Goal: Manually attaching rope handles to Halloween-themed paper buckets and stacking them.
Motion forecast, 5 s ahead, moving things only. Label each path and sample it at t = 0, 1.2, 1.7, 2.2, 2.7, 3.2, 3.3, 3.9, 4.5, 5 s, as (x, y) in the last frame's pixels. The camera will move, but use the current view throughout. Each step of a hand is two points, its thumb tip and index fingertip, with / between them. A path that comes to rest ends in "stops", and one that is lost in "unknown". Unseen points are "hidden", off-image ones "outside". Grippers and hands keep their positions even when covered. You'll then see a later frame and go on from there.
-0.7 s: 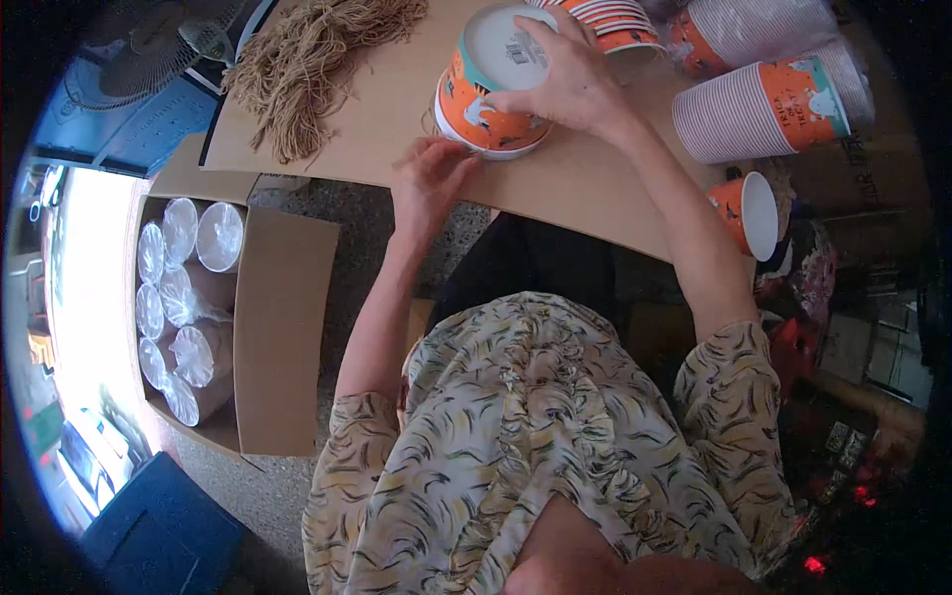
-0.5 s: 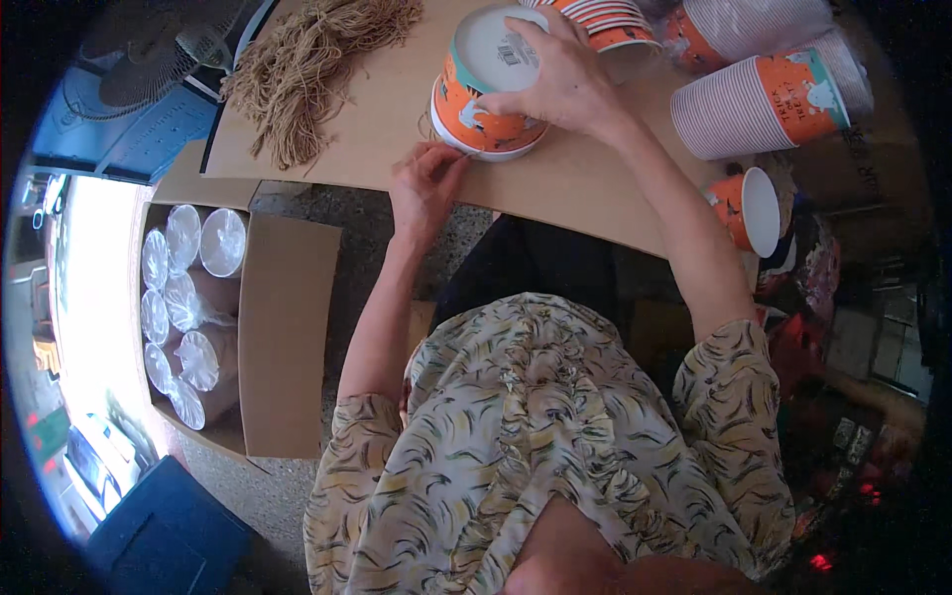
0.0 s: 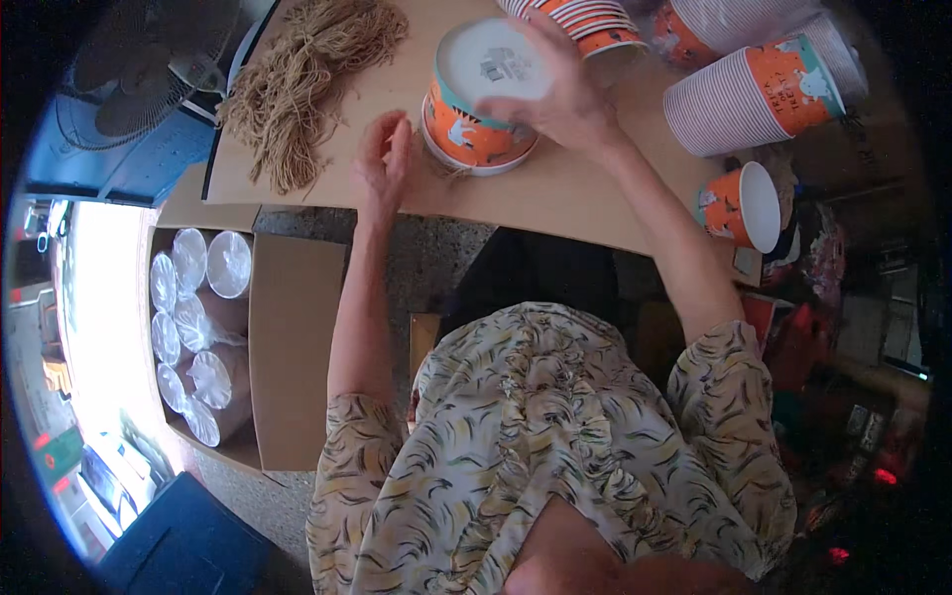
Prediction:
orange Halloween paper bucket with rope handle: (613, 43) (652, 51) (709, 115) (717, 99) (745, 54) (704, 3) outside outside outside outside
left hand: (411, 124)/(410, 112) (589, 33)/(613, 18) (642, 56)/outside (672, 167)/(609, 38) (708, 127)/outside (574, 31)/outside (550, 28)/(553, 12) (470, 13)/(450, 8) (532, 48)/(529, 46) (454, 75)/(439, 66)
right hand: (501, 95)/(528, 24) (608, 45)/(591, 51) (733, 156)/(722, 138) (704, 140)/(683, 130) (785, 61)/(722, 18) outside outside outside outside outside

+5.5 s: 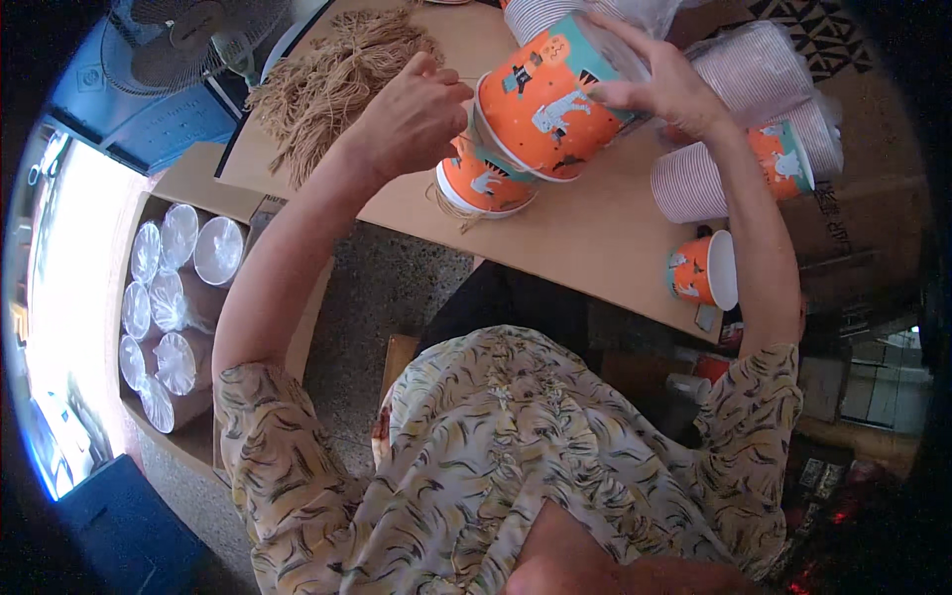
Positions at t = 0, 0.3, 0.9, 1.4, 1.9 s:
orange Halloween paper bucket with rope handle: (556, 101) (546, 111) (512, 134) (500, 146) (499, 146)
left hand: (447, 149)/(440, 135) (446, 164)/(434, 150) (428, 174)/(421, 159) (425, 213)/(432, 199) (414, 194)/(419, 181)
right hand: (597, 96)/(590, 19) (581, 105)/(580, 29) (539, 146)/(543, 55) (512, 167)/(515, 76) (506, 171)/(512, 82)

